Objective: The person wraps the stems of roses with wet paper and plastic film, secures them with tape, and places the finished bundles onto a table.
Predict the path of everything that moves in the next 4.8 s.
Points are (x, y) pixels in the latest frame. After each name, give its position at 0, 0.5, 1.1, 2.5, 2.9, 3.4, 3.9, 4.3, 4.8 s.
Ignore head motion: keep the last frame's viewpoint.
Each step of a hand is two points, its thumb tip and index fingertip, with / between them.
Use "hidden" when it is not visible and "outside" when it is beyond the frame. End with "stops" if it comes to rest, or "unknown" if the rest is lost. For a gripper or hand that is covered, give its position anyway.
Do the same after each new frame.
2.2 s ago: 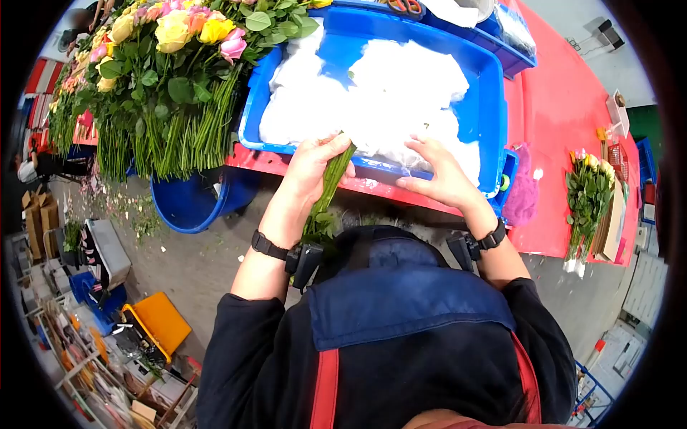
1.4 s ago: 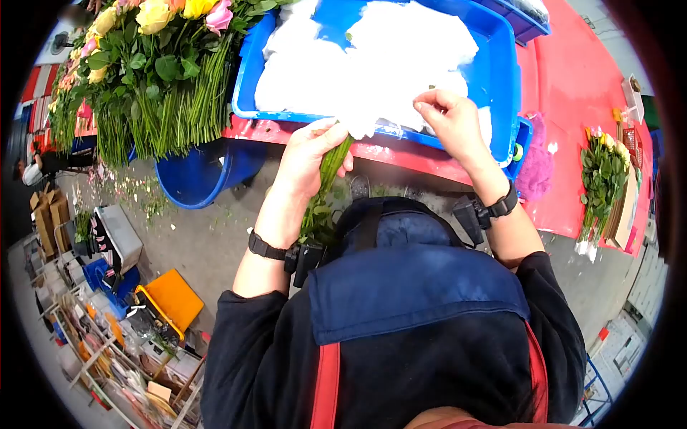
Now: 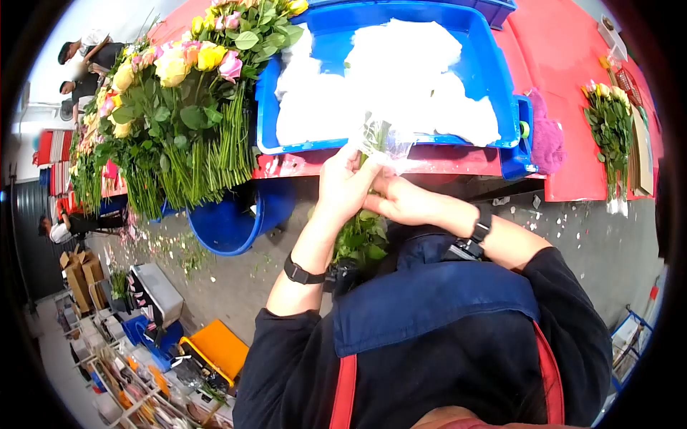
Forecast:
bunch of mixed roses: (360, 234) (439, 247) (467, 235) (513, 249) (551, 262) (563, 269) (513, 232) (578, 100) (594, 119)
white wet paper sheet: (381, 116) (520, 147) (553, 194) (574, 223) (603, 198) (606, 209) (608, 192) (614, 204) (617, 211)
clear plastic film: (383, 134) (508, 155) (551, 197) (572, 224) (603, 203) (606, 213) (607, 194) (614, 203) (617, 207)
left hand: (378, 153)/(380, 144) (473, 175)/(464, 162) (516, 213)/(502, 207) (527, 232)/(516, 224) (557, 221)/(548, 209) (565, 236)/(558, 241) (546, 194)/(536, 192) (601, 198)/(610, 182) (487, 157)/(482, 146)
right hand: (362, 204)/(360, 192) (466, 184)/(460, 183) (537, 166)/(536, 164) (557, 207)/(547, 204) (531, 210)/(529, 208) (560, 211)/(558, 192) (574, 206)/(565, 194) (591, 196)/(594, 186) (592, 174)/(595, 176)

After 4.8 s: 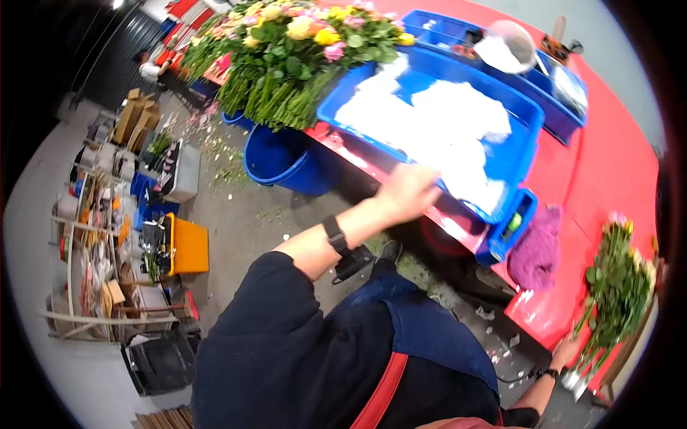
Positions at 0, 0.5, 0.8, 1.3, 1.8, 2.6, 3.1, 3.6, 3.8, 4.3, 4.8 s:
bunch of mixed roses: hidden (271, 55) (280, 48) (211, 69) (255, 150) (344, 177) (361, 174) (339, 172) (347, 172) (357, 164) (353, 154)
white wet paper sheet: (570, 380) hidden hidden hidden hidden (561, 350) stops
clear plastic film: (572, 376) hidden hidden hidden hidden (563, 347) stops
white wet paper sheet: hidden hidden hidden hidden hidden (444, 140) (461, 140) (446, 97) (394, 114) stops
left hand: (437, 188)/(438, 178) (266, 83)/(260, 78) (269, 77)/(260, 74) (242, 76)/(242, 81) (310, 168)/(309, 135) (393, 146)/(388, 150) (400, 131)/(397, 135) (394, 139)/(392, 140) (402, 141)/(406, 134) (385, 117)/(396, 134) (381, 109)/(386, 118)
right hand: (572, 330)/(574, 336) (558, 264)/(571, 252) (507, 189)/(513, 170) (284, 126)/(292, 99) (332, 175)/(336, 163) (447, 123)/(446, 124) (448, 133)/(448, 134) (441, 109)/(445, 98) (397, 126)/(401, 103) (386, 106)/(384, 104) (436, 102)/(436, 104)

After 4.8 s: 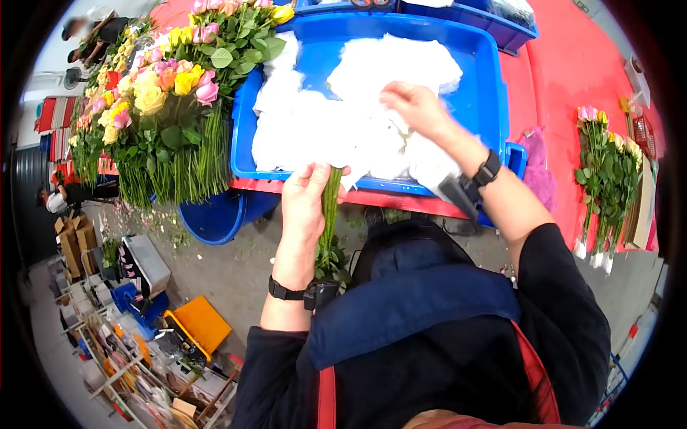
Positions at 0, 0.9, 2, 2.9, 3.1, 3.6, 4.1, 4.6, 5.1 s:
bunch of mixed roses: (328, 245) (331, 255) (289, 275) (320, 287) (351, 292) (399, 286) (457, 320) (371, 298) (369, 334)
white wet paper sheet: (343, 156) (349, 160) (297, 174) (369, 187) (411, 198) (506, 250) (538, 288) (494, 240) (499, 283)
clear plastic film: hidden (412, 130) (301, 191) (365, 199) (406, 206) (500, 252) (532, 290) (488, 243) (492, 287)
left hand: (322, 161)/(333, 164) (337, 172)/(345, 168) (274, 180)/(284, 169) (358, 232)/(362, 218) (412, 232)/(405, 228) (480, 268)/(472, 258) (511, 308)/(503, 303) (462, 261)/(454, 256) (461, 309)/(451, 303)
right hand: (382, 100)/(379, 99) (416, 129)/(414, 121) (309, 235)/(320, 216) (371, 233)/(370, 232) (394, 253)/(393, 249) (517, 248)/(516, 242) (524, 260)/(533, 247) (490, 296)/(486, 303) (483, 277)/(475, 268)

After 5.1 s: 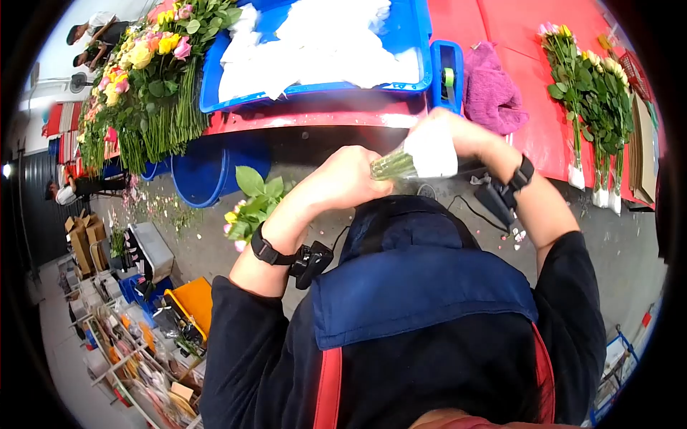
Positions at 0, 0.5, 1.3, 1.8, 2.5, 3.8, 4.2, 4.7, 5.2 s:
bunch of mixed roses: (268, 202) (310, 144) (585, 95) (570, 75) stops
bunch of mixed roses: hidden hidden hidden (143, 94) (145, 81) (285, 142) (312, 113) (305, 115) (297, 115)
white wet paper sheet: (433, 150) (499, 144) (606, 198) hidden hidden hidden hidden hidden hidden
clear plastic film: (423, 156) (488, 145) (604, 194) hidden hidden hidden hidden hidden hidden
white wet paper sheet: hidden hidden hidden hidden hidden (354, 67) (359, 61) (382, 44) (348, 54)
left hand: (385, 184)/(374, 180) (447, 148)/(437, 146) (386, 119)/(383, 98) (149, 119)/(144, 116) (137, 124)/(134, 122) (316, 93)/(310, 102) (347, 58)/(344, 61) (328, 65)/(326, 66) (321, 61)/(319, 62)
right hand: (416, 154)/(406, 146) (484, 161)/(492, 131) (590, 156)/(595, 151) (583, 136)/(595, 128) (284, 54)/(269, 35) (355, 66)/(360, 62) (360, 59)/(359, 56) (400, 28)/(385, 26) (356, 66)/(359, 50)

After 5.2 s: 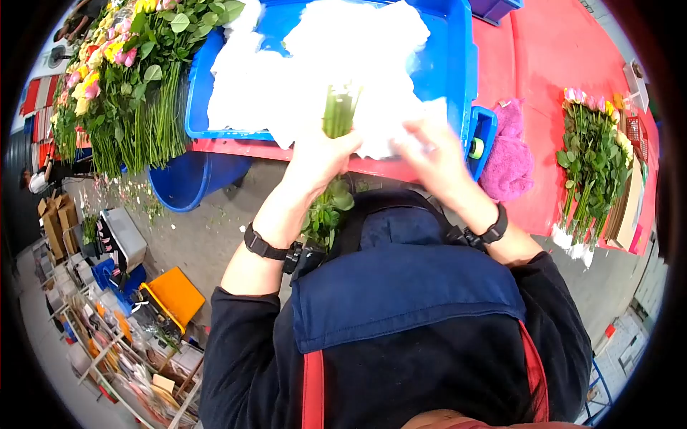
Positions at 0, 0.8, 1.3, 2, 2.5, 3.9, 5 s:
bunch of mixed roses: (327, 206) (321, 222) (318, 217) (287, 195) (248, 195) (230, 226) (222, 237)
white wet paper sheet: (392, 127) (373, 136) (346, 117) (315, 89) (278, 102) (254, 143) (245, 149)
clear plastic film: hidden hidden hidden hidden (370, 82) (299, 132) (258, 157)
left hand: (362, 136)/(357, 134) (391, 159)/(393, 129) (329, 123)/(353, 138) (297, 105)/(306, 116) (257, 100)/(268, 110) (237, 150)/(250, 153) (240, 169)/(247, 163)
right hand: (399, 147)/(405, 124) (389, 143)/(385, 116) (336, 129)/(322, 106) (287, 96)/(280, 93) (370, 85)/(380, 80) (296, 124)/(300, 126) (255, 138)/(253, 136)

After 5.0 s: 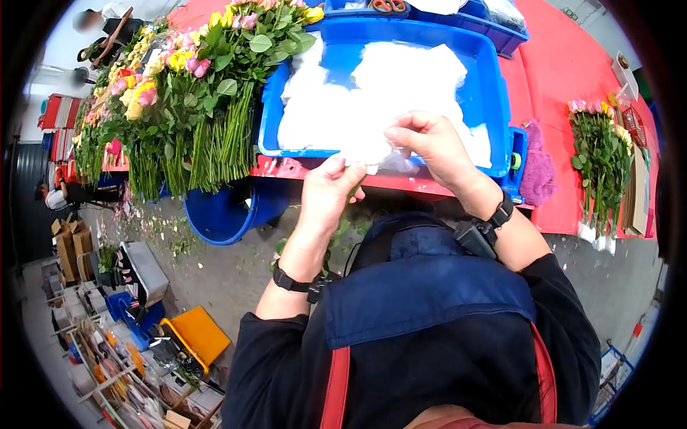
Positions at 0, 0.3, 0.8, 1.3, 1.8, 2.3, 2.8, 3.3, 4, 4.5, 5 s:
bunch of mixed roses: (335, 234) (314, 233) (324, 231) (384, 239) (424, 242) (492, 266) (487, 262) (481, 278) (485, 250) (619, 156) (598, 165)
white wet paper sheet: (367, 150) (353, 140) (360, 118) (432, 144) (508, 205) (553, 228) (533, 207) (531, 249) (556, 216) (589, 234) (606, 244)
clear plastic film: (391, 152) (355, 153) (357, 138) (427, 157) (503, 208) (549, 231) (530, 211) (528, 251) (554, 217) (588, 232) (605, 240)
left hand: (364, 166)/(365, 164) (344, 154)/(333, 151) (349, 163)/(357, 158) (425, 183)/(426, 170) (492, 228)/(481, 221) (537, 254)/(528, 253) (524, 234)/(513, 229) (518, 264)/(510, 255) (538, 231)/(530, 223) (610, 256)/(621, 251) (425, 185)/(422, 176)
right hand: (391, 136)/(385, 136) (364, 185)/(361, 179) (331, 189)/(331, 191) (432, 183)/(428, 186) (519, 195)/(519, 196) (535, 242)/(539, 226) (513, 227)/(511, 222) (544, 241)/(532, 232) (558, 250)/(555, 241) (605, 232)/(608, 229) (597, 222)/(602, 220)

